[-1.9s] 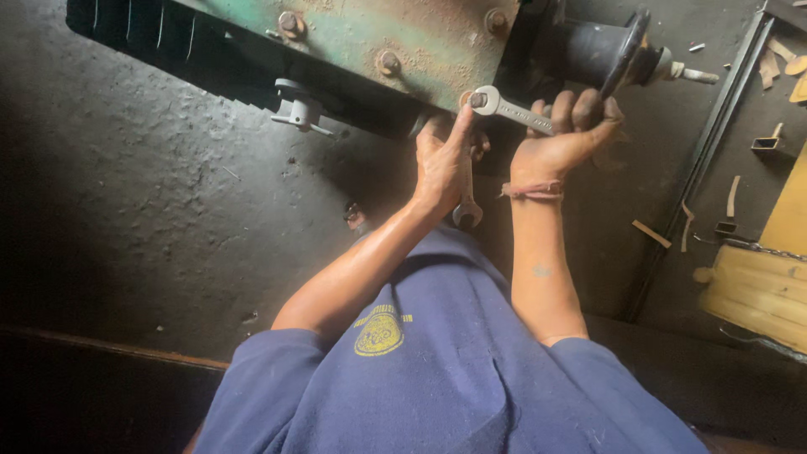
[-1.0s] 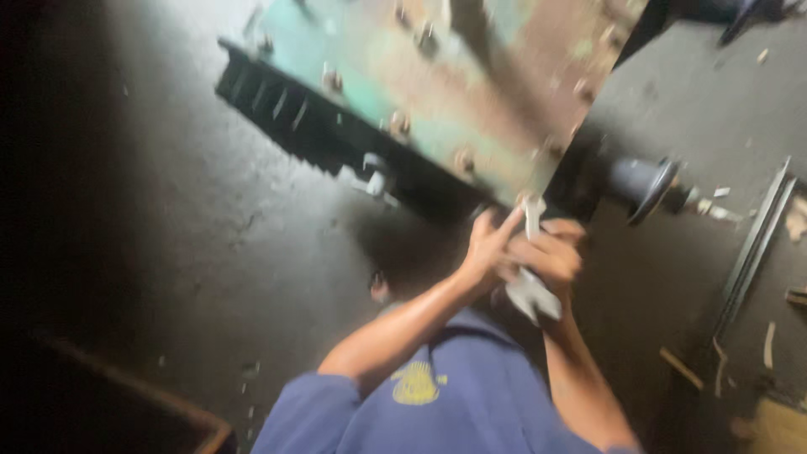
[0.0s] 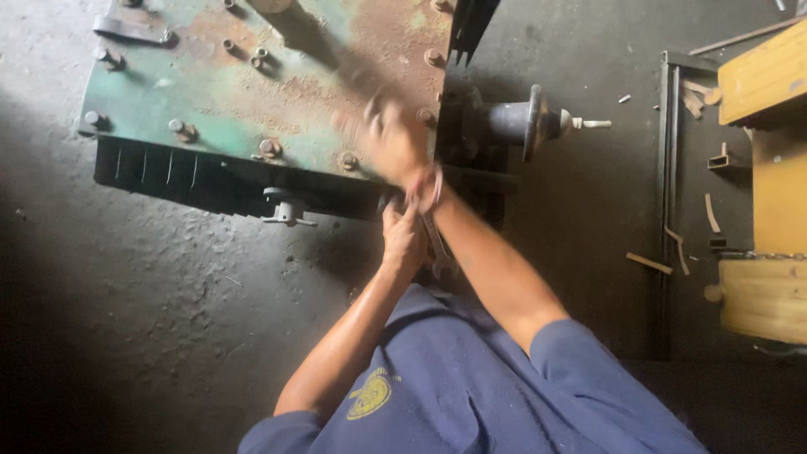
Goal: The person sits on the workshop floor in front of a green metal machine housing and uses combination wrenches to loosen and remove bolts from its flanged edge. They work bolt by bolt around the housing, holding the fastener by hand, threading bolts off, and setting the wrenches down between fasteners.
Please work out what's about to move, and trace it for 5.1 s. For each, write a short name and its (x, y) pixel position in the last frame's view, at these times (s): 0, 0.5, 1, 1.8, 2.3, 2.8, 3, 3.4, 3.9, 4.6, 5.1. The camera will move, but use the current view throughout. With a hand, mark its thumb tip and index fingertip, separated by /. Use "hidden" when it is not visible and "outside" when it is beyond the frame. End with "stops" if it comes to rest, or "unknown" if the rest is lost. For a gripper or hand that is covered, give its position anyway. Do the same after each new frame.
large open-end steel wrench: (385, 132) (431, 128) (467, 153) (484, 181) (459, 161) (450, 167) (447, 196) (449, 168) (446, 189) (472, 168) (488, 213)
small open-end steel wrench: (435, 242) (448, 240) (446, 237) (432, 234) (437, 223) (439, 225) (441, 225) (441, 229) (446, 227) (455, 225) (466, 222)
left hand: (418, 191)/(423, 192) (425, 198)/(426, 194) (431, 197)/(438, 198) (406, 200)/(409, 200) (396, 191)/(406, 189) (398, 198)/(404, 188) (399, 195)/(408, 189) (408, 197)/(414, 195) (422, 192)/(427, 194) (426, 182)/(428, 184) (421, 181)/(427, 179)
right hand: (365, 126)/(390, 132) (419, 138)/(417, 143) (494, 97)/(478, 129) (488, 155)/(479, 175) (471, 187)/(471, 199) (468, 185)/(473, 195) (464, 194)/(476, 208) (468, 197)/(469, 211) (472, 192)/(481, 212) (461, 208)/(485, 208) (478, 241)/(496, 239)

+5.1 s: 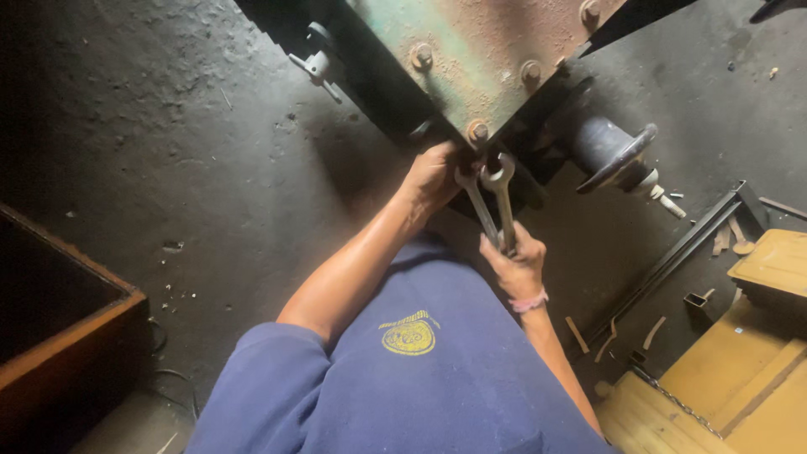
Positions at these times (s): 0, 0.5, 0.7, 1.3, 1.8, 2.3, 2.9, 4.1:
large open-end steel wrench: (506, 214) (544, 217) (574, 209) (600, 196) (578, 184) (533, 178) (516, 135) outside
small open-end steel wrench: (480, 208) (520, 205) (542, 197) (570, 176) (551, 169) (505, 172) (348, 175) (217, 167)
left hand: (469, 139)/(476, 142) (456, 134)/(456, 131) (445, 138)/(449, 139) unknown
right hand: (478, 233)/(494, 242) (518, 238)/(532, 253) (538, 229)/(553, 245) (560, 208)/(573, 225) (540, 204)/(550, 220) (497, 208)/(506, 214) (495, 153)/(477, 184) outside

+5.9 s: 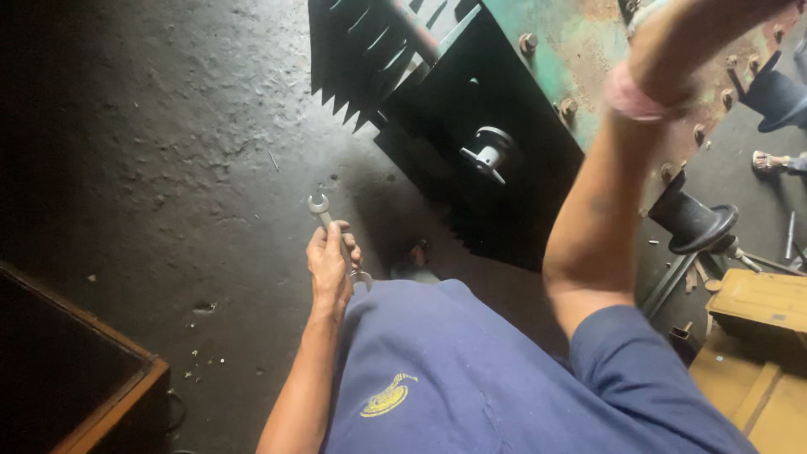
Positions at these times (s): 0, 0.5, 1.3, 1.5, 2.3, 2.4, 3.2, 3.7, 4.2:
large open-end steel wrench: hidden (554, 90) (624, 245) (670, 233) (595, 230) (628, 245) (740, 263) (701, 276) (752, 232)
small open-end steel wrench: (338, 242) (349, 249) (414, 275) (457, 279) (547, 273) (563, 267) (587, 201) (562, 194) (606, 219)
left hand: (335, 222)/(347, 225) (346, 230)/(358, 232) (418, 261)/(425, 264) (458, 267)/(464, 268) (553, 260)/(551, 262) (571, 251)/(570, 248) (585, 178)/(582, 174) (561, 167)/(568, 165) (585, 189)/(602, 168)
right hand: outside (587, 42)/(551, 72) (648, 234)/(601, 244) (682, 237)/(640, 244) (631, 258)/(611, 277) (656, 274)/(634, 289) (745, 269)/(712, 284) (707, 270)/(688, 285) (760, 237)/(750, 235)

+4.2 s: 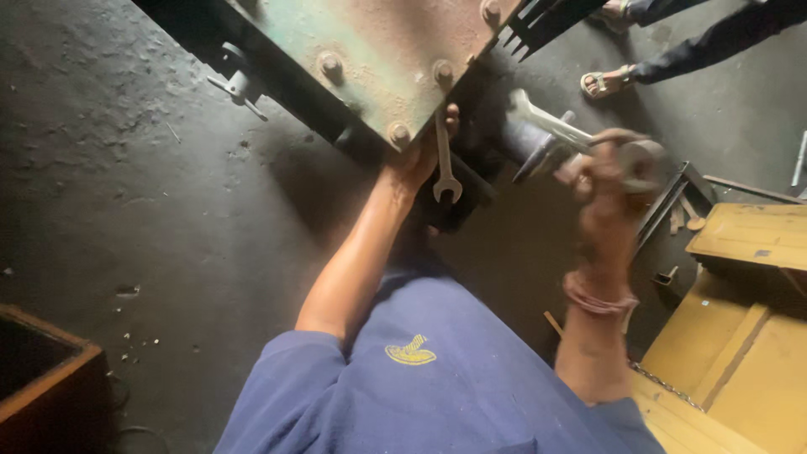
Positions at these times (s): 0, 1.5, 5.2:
large open-end steel wrench: (580, 139) (476, 154) hidden
small open-end steel wrench: (444, 149) (450, 171) hidden
rusty hex bolt: (443, 72) (452, 88) hidden
left hand: (402, 113)/(432, 84) (420, 121)/(446, 125) unknown
right hand: (586, 144)/(581, 144) (473, 166)/(486, 203) (370, 179)/(375, 194)

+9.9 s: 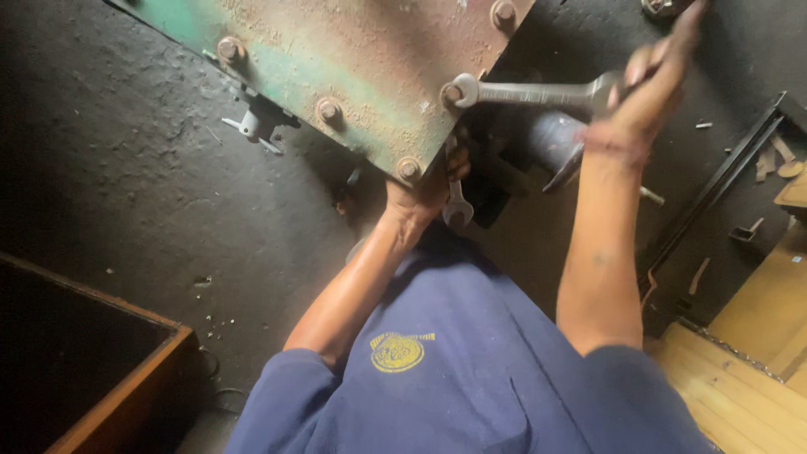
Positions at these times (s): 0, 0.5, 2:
large open-end steel wrench: (542, 93) (357, 58) (573, 266)
small open-end steel wrench: (454, 180) hidden (432, 132)
left hand: (411, 134)/(441, 130) (410, 133)/(433, 132) (444, 155)/(479, 118)
right hand: outside/(645, 39) (287, 67)/(307, 58) (579, 251)/(559, 258)

